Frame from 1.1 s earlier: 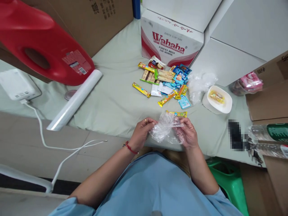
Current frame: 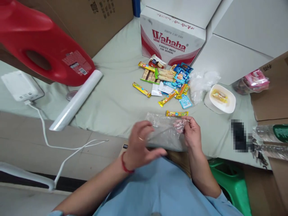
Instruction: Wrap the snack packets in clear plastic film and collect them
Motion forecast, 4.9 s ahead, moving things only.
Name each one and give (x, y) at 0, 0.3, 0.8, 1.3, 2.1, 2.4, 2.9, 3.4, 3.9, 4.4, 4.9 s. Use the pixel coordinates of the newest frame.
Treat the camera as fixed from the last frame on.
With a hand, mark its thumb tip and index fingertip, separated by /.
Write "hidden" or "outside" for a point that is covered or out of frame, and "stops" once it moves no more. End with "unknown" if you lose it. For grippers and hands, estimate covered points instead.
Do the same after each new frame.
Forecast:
clear plastic film sheet: (166, 131) (171, 131) (154, 128) (143, 125) (133, 127) (141, 128) (143, 128) (138, 125) (148, 126) stops
yellow snack bar: (177, 113) (177, 113) (177, 113) (177, 113) (177, 113) (177, 113) (177, 113) (177, 113) (177, 113) (178, 116) (165, 101)
left hand: (161, 143)/(153, 129) (164, 136)/(167, 132) (134, 112)/(137, 120) (122, 125)/(132, 126) (104, 112)/(114, 116) (124, 107)/(119, 105) (127, 136)/(132, 128) (122, 127)/(131, 122) (127, 126)/(132, 117) (140, 130)/(144, 120) (140, 135)/(145, 124)
right hand: (184, 119)/(182, 118) (186, 118)/(183, 115) (203, 108)/(195, 108) (163, 124)/(162, 127) (175, 122)/(178, 123) (180, 116)/(181, 119) (166, 123)/(162, 120) (157, 134)/(152, 124) (186, 146)/(182, 148) (182, 119)/(178, 115) (168, 101)/(166, 100)

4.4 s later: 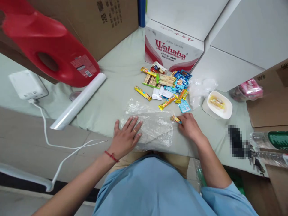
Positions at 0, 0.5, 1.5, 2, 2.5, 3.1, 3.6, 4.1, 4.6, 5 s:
clear plastic film sheet: (151, 126) (151, 126) (151, 126) (151, 126) (151, 126) (151, 126) (151, 126) (153, 124) (147, 112) (149, 112)
yellow snack bar: (177, 120) (165, 105) (176, 116) (185, 102) (152, 120) (147, 119) (152, 122) (156, 121) stops
yellow-orange snack bar: (168, 102) (171, 106) (180, 115) (188, 104) (152, 116) (152, 117) (151, 117) (156, 118) (156, 118) (159, 118)
yellow snack bar: (143, 93) (143, 93) (171, 114) (182, 100) (152, 124) (151, 125) (150, 126) (154, 124) (154, 124) (157, 123)
left hand: (139, 132)/(144, 123) (139, 137)/(145, 127) (144, 129)/(148, 123) (144, 125)/(147, 116) (146, 127)/(147, 116) (146, 128)/(148, 118) (137, 129)/(142, 117) (128, 138)/(134, 138) (127, 111)/(126, 112) (155, 127)/(160, 120)
right hand: (181, 122)/(177, 118) (168, 105)/(165, 104) (172, 115)/(171, 112) (180, 108)/(181, 105) (154, 128)/(152, 114) (150, 121)/(146, 117) (157, 136)/(155, 122) (172, 138)/(167, 137) (166, 113)/(166, 115) (167, 115)/(166, 117)

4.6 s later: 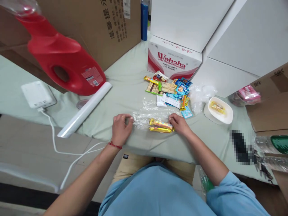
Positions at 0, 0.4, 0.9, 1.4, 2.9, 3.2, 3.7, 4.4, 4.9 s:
clear plastic film sheet: (152, 118) (154, 119) (156, 120) (153, 120) (166, 128) (161, 126) (156, 122) (160, 132) (226, 106)
yellow snack bar: (161, 126) (162, 126) (163, 126) (158, 125) (165, 127) (160, 126) (155, 122) (160, 133) (227, 106)
yellow-orange snack bar: (161, 123) (163, 124) (165, 125) hidden (166, 125) (166, 126) (165, 129) (164, 132) hidden
left hand: (132, 118)/(131, 119) (159, 133)/(164, 126) (160, 129)/(166, 123) (153, 132)/(163, 127) (160, 137)/(166, 127) (160, 137)/(165, 127) (150, 141)/(155, 127) (160, 130)/(155, 124) (153, 127)/(150, 121)
right hand: (169, 119)/(168, 121) (170, 121)/(168, 123) (166, 113)/(166, 110) (164, 130)/(157, 126) (177, 131)/(178, 132) (169, 125)/(170, 128) (161, 131)/(157, 124) (166, 134)/(161, 137) (229, 113)/(228, 111)

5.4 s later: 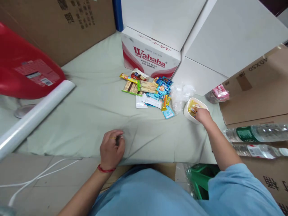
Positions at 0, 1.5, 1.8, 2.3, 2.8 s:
clear plastic film sheet: (194, 109) (197, 115) stops
yellow snack bar: (194, 109) (197, 115) stops
crumpled clear plastic film: hidden (160, 165) (156, 161) (155, 157) (154, 154)
left hand: (121, 136)/(123, 134) (153, 180)/(152, 166) (147, 164)/(142, 160) (149, 167)/(144, 163) (136, 155)/(132, 150)
right hand: (194, 114)/(195, 113) (166, 168)/(168, 162) (166, 166)/(168, 161) (160, 165)/(161, 153) (171, 146)/(172, 145)

